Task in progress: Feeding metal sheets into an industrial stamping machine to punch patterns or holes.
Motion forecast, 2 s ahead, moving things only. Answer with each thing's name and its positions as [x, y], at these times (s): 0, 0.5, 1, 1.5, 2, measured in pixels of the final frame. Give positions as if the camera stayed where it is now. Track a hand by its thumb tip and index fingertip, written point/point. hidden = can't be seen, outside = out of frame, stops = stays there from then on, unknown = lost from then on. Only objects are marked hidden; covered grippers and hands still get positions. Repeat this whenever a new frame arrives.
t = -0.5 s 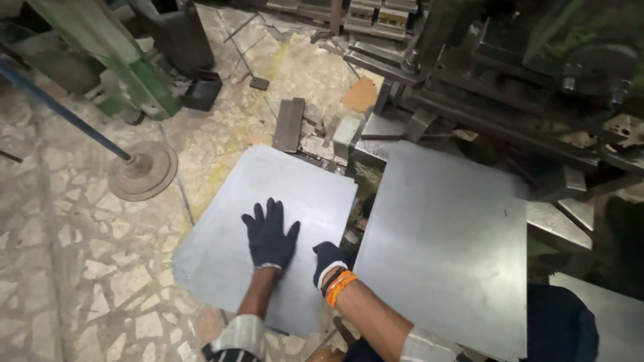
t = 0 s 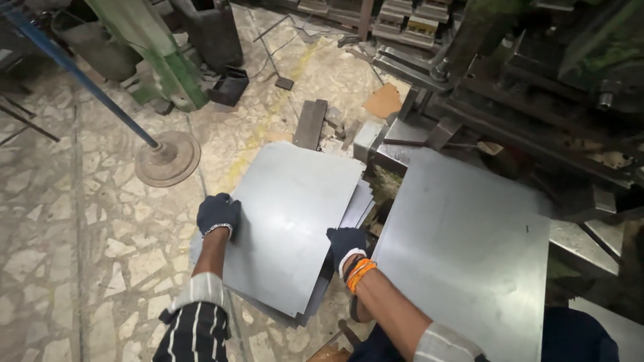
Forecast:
thin bunch of grey metal sheets: [287, 225] [283, 229] [260, 209] [396, 202] [513, 211]
left hand: [239, 202]/[229, 198] [295, 174]/[273, 156] [213, 158]/[202, 169] [316, 166]/[313, 156] [453, 166]/[442, 156]
right hand: [332, 239]/[337, 237] [305, 231]/[322, 213] [302, 214]/[322, 213] [477, 196]/[480, 192] [600, 246]/[611, 233]

